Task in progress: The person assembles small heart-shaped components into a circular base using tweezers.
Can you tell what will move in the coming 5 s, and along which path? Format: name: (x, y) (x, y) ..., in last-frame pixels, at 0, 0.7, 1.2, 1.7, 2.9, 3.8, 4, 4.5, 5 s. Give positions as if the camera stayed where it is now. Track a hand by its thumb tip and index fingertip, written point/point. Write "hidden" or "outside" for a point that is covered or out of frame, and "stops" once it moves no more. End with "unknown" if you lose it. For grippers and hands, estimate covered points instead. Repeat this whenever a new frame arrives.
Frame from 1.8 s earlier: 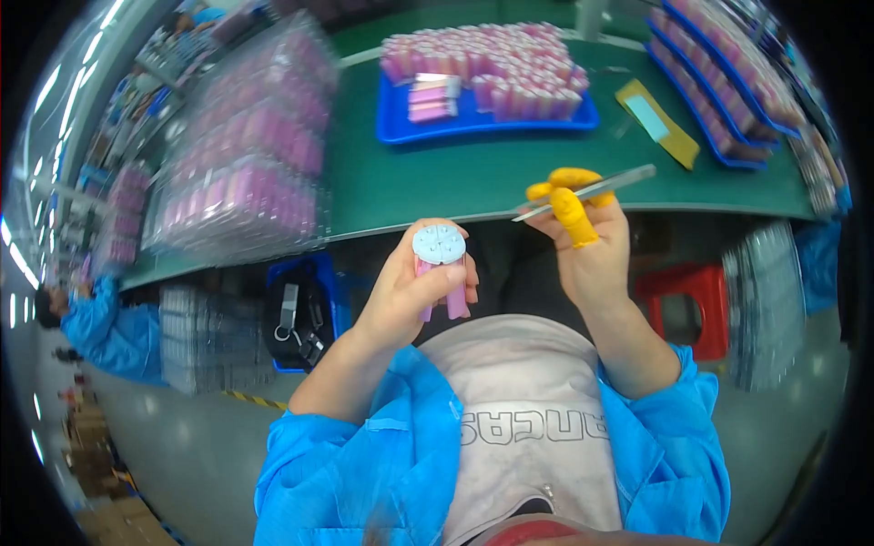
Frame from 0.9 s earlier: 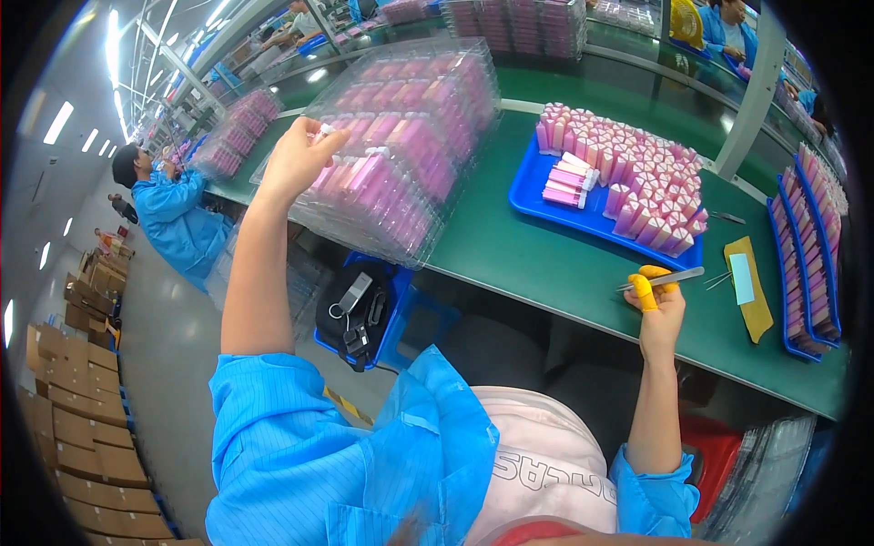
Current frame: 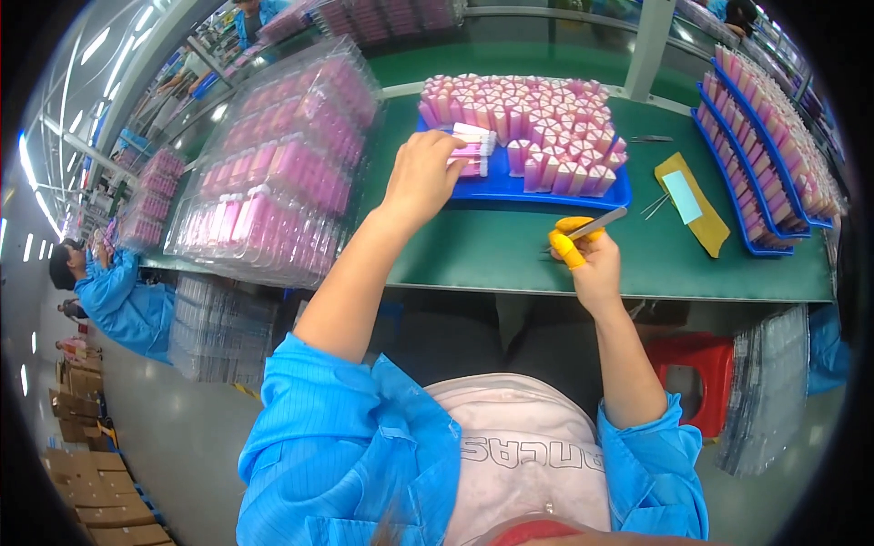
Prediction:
metal tweezers: (587, 229) (589, 230) (596, 224) (608, 224) (580, 361) (563, 372) (564, 366) (567, 363) (564, 355)
bunch of pink white-capped tubes: (467, 158) (477, 158) (497, 159) (489, 225) (463, 354) (483, 359) stops
left hand: (463, 163)/(460, 146) (473, 168)/(463, 149) (493, 188)/(484, 164) (478, 211)/(492, 208) (494, 380)/(483, 350) (510, 356)/(485, 334) (511, 355)/(489, 333) (508, 354)/(491, 340) (510, 358)/(494, 339)
right hand: (555, 242)/(561, 227) (554, 243)/(559, 228) (575, 234)/(573, 217) (577, 234)/(579, 218) (533, 395)/(534, 356) (490, 396)/(507, 353) (490, 387)/(507, 350) (493, 384)/(509, 349) (498, 385)/(508, 341)

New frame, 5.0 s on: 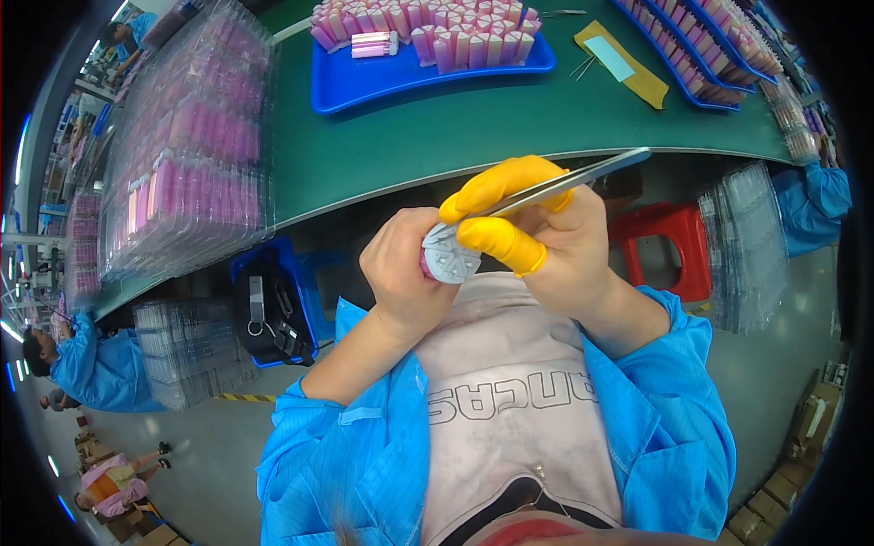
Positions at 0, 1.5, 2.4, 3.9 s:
metal tweezers: (538, 194) (544, 245) (544, 243) (545, 260)
bunch of pink white-capped tubes: (448, 254) (469, 302) (473, 293) (483, 330)
left hand: (474, 238)/(448, 216) (495, 336)/(502, 288) (498, 321)/(496, 279) (497, 366)/(510, 324)
right hand: (471, 253)/(465, 197) (491, 301)/(481, 258) (480, 300)/(474, 266) (503, 304)/(496, 281)

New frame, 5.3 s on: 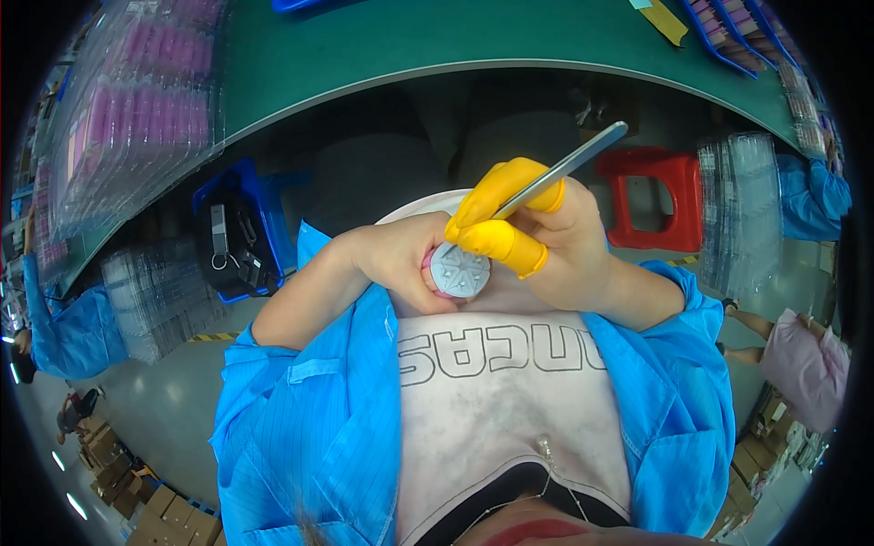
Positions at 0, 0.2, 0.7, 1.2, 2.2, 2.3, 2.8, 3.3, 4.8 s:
metal tweezers: (535, 188) (527, 213) (533, 177) (530, 177) (530, 178) (529, 177) (525, 172) (504, 191) (509, 184)
bunch of pink white-capped tubes: (457, 269) (457, 271) (460, 256) (461, 257) (462, 259) (462, 260) (445, 269) (439, 281) (447, 282)
left hand: (444, 326)/(492, 275) (448, 329)/(494, 283) (462, 309)/(484, 272) (461, 312)/(486, 270) (465, 314)/(484, 275) (464, 318)/(484, 280) (435, 333)/(455, 306) (391, 330)/(434, 317) (401, 330)/(443, 316)
right hand: (474, 249)/(467, 218) (461, 266)/(455, 231) (479, 238)/(468, 203) (477, 240)/(469, 200) (479, 238)/(471, 208) (478, 241)/(471, 211) (476, 232)/(455, 194) (454, 269)/(434, 230) (462, 263)/(446, 230)

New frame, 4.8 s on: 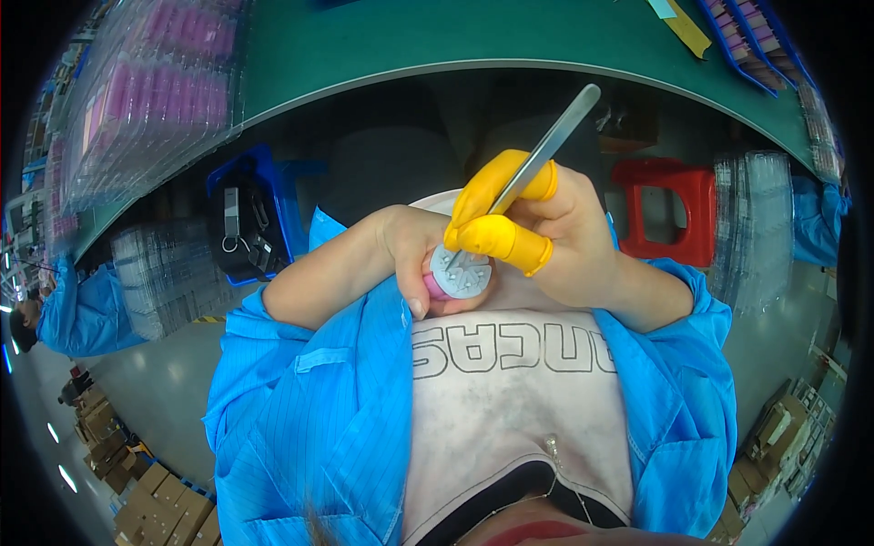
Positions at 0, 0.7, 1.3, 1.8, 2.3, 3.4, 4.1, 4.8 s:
metal tweezers: (526, 176) (544, 135) (499, 113) (585, 32) (561, 59) (569, 54) (584, 89) (587, 86)
bunch of pink white-capped tubes: (457, 272) (484, 220) (485, 265) (429, 144) (431, 119) (441, 126) (459, 151) (446, 134)
left hand: (409, 316)/(452, 306) (491, 289)/(509, 246) (454, 256)/(552, 255) (478, 155)/(458, 120) (481, 121)/(440, 85) (482, 130)/(457, 92) (492, 171)/(481, 128) (483, 129)/(459, 98)
right hand: (475, 251)/(462, 218) (483, 184)/(474, 149) (441, 197)/(429, 151) (513, 69)/outside (453, 112)/(455, 61) (471, 123)/(466, 62) (480, 148)/(473, 91) (456, 146)/(454, 92)

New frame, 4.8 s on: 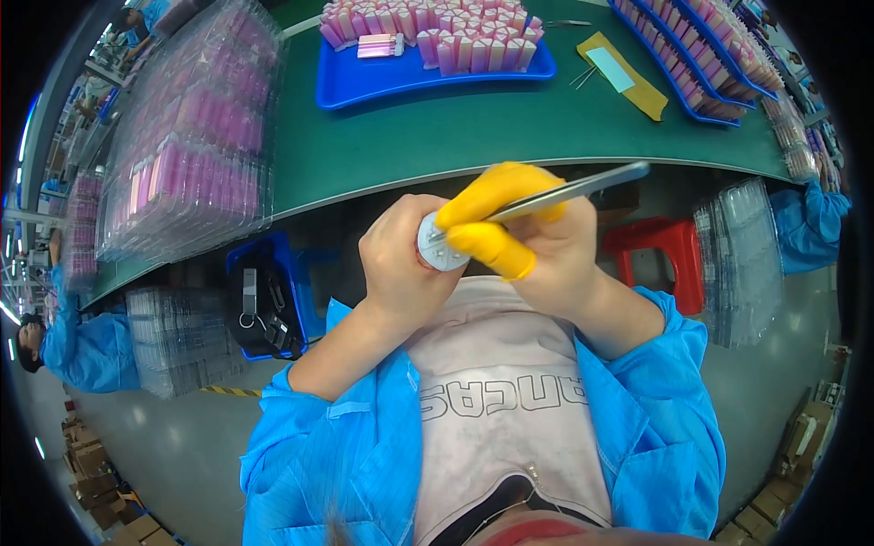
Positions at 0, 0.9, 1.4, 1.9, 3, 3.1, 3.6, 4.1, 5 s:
metal tweezers: (541, 201) (538, 177) (541, 172) (542, 172) (529, 170) (546, 145) (530, 107) (524, 91) (517, 96)
bunch of pink white-capped tubes: (442, 242) (439, 225) (440, 224) (440, 223) (436, 219) (438, 210) (114, 161) (112, 168) (167, 81)
left hand: (471, 235)/(451, 213) (457, 208)/(436, 193) (456, 206)/(437, 193) (460, 206)/(437, 193) (468, 208)/(444, 189) (484, 224)/(448, 186) (137, 162)/(124, 150) (129, 168)/(118, 173) (182, 75)/(173, 87)
right hand: (448, 258)/(445, 218) (459, 217)/(467, 178) (466, 211)/(470, 174) (463, 210)/(470, 177) (444, 208)/(445, 175) (484, 173)/(481, 140) (497, 119)/(494, 104) (492, 99)/(494, 87) (485, 105)/(489, 94)

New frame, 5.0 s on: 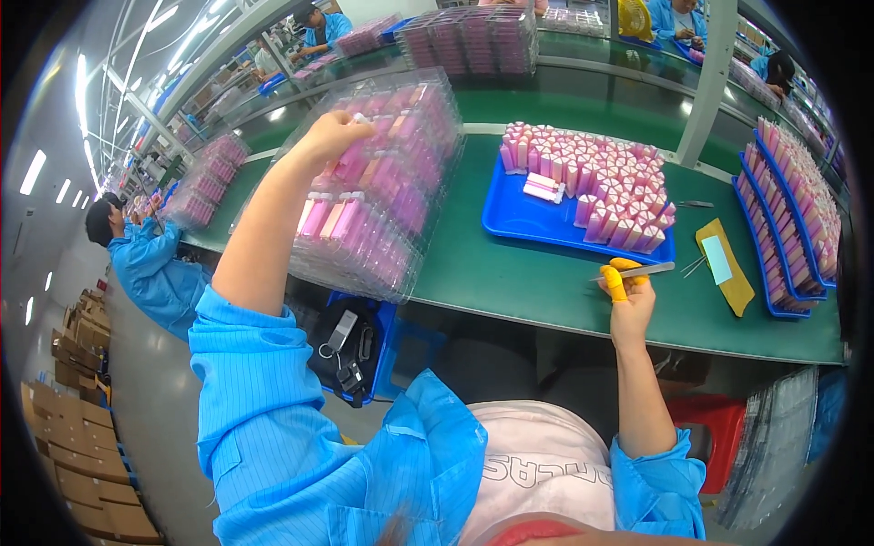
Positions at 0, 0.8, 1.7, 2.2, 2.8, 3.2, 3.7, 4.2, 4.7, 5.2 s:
metal tweezers: (635, 272) (629, 271) (622, 275) (622, 275) (623, 275) (622, 274) (605, 265) (605, 260) (586, 342) (611, 394)
bunch of pink white-capped tubes: (544, 188) (544, 188) (544, 204) (551, 164) (536, 173) (529, 193) (523, 203) (536, 213) (548, 404) (549, 423)
left hand: (375, 131)/(360, 134) (391, 121)/(388, 108) (537, 210)/(531, 197) (540, 165)/(545, 154) (526, 175)/(525, 169) (527, 199)/(506, 175) (503, 217)/(516, 193) (527, 200)/(526, 194) (549, 399)/(554, 378) (555, 457)/(564, 423)
right hand: (608, 273)/(614, 263) (598, 274)/(605, 263) (593, 278)/(597, 270) (593, 278)/(597, 270) (594, 279)/(597, 269) (593, 277)/(597, 267) (578, 273)/(582, 267) (577, 271)/(583, 264) (548, 363)/(556, 348) (597, 404)/(591, 379)

